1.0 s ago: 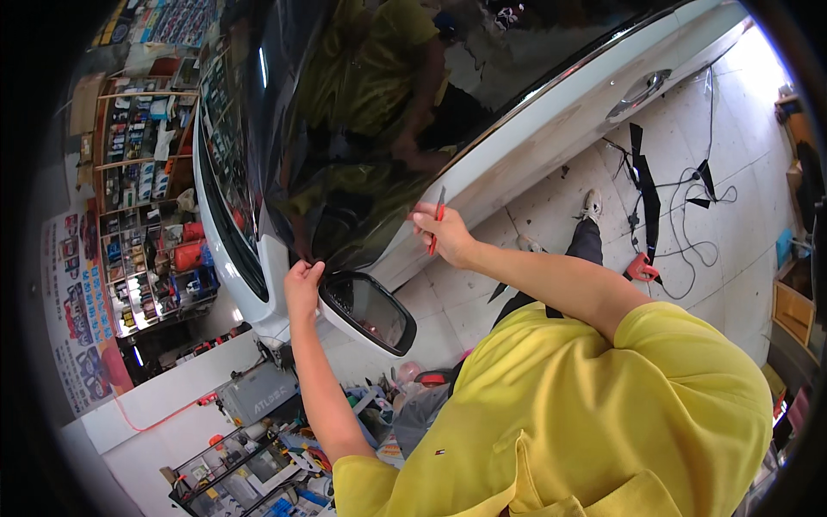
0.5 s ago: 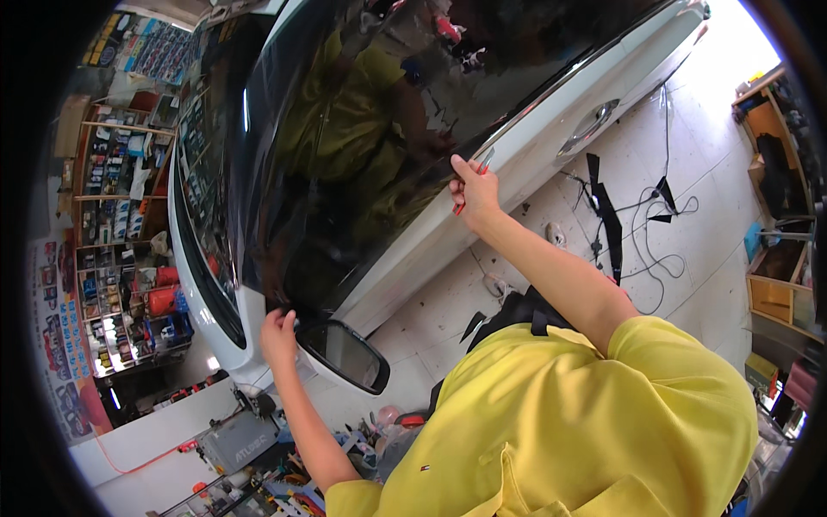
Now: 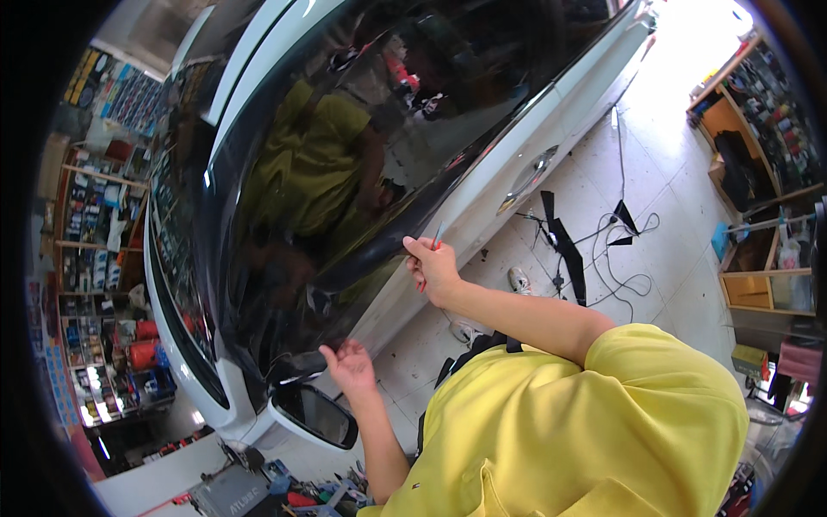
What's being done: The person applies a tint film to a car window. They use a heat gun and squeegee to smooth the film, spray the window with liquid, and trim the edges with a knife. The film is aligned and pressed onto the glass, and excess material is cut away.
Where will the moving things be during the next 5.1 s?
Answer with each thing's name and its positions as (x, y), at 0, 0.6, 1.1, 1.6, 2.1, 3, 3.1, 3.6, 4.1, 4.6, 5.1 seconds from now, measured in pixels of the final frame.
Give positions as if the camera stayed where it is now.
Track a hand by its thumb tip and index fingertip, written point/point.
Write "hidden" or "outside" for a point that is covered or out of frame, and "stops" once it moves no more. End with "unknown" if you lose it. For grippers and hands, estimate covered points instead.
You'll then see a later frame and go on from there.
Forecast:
dark tint film sheet: (342, 194) (364, 167) (363, 168) (383, 158) (368, 146) (359, 168) (357, 168) (349, 170) (350, 180) (341, 169) (351, 143)
red utility knife: (432, 252) (548, 123) (551, 111) (574, 121) (565, 120) (550, 112) (550, 111) (549, 111) (548, 109) (551, 110) outside
left hand: (318, 348)/(332, 338) (310, 356)/(319, 354) (307, 348)/(313, 348) (305, 347)/(311, 348) (304, 348)/(312, 349) (307, 347)/(313, 350) (308, 347)/(315, 350) (310, 346)/(317, 350) (312, 341)/(320, 346) (313, 340)/(322, 346) (292, 330)/(288, 331)
right hand: (405, 239)/(415, 250) (536, 100)/(537, 107) (530, 103)/(533, 112) (554, 110)/(558, 116) (542, 110)/(544, 119) (530, 104)/(534, 112) (530, 103)/(534, 111) (530, 104)/(534, 110) (531, 102)/(534, 108) (534, 106)/(537, 115) outside

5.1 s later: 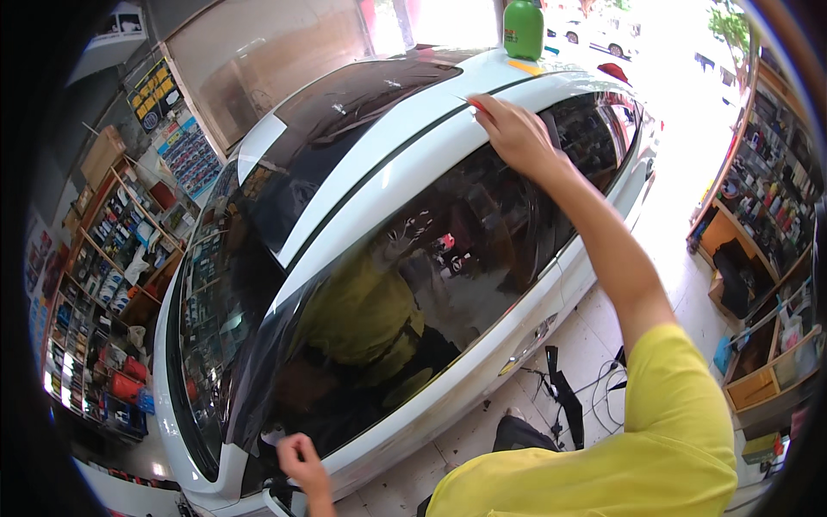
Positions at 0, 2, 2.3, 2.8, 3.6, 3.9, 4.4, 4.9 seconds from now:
dark tint film sheet: (381, 304) (355, 365) (328, 412) (313, 432) (396, 296) (386, 301) (379, 317) (378, 327)
red utility knife: (478, 107) (458, 88) stops
green pump spray bottle: (523, 27) (609, 245) (461, 373) (346, 468) (602, 118) (497, 27) (481, 37) (466, 47)
left hand: (305, 441)/(301, 441) (312, 444)/(304, 433) (329, 451)/(327, 446) (325, 454)/(323, 449) (241, 379)/(224, 353) (258, 406)/(241, 402) (335, 440)/(315, 453) (336, 436)/(316, 449)
right hand: (481, 117)/(477, 103) (602, 102)/(609, 135) (400, 254)/(444, 294) (260, 429)/(316, 432) (587, 30)/(600, 37) outside unknown

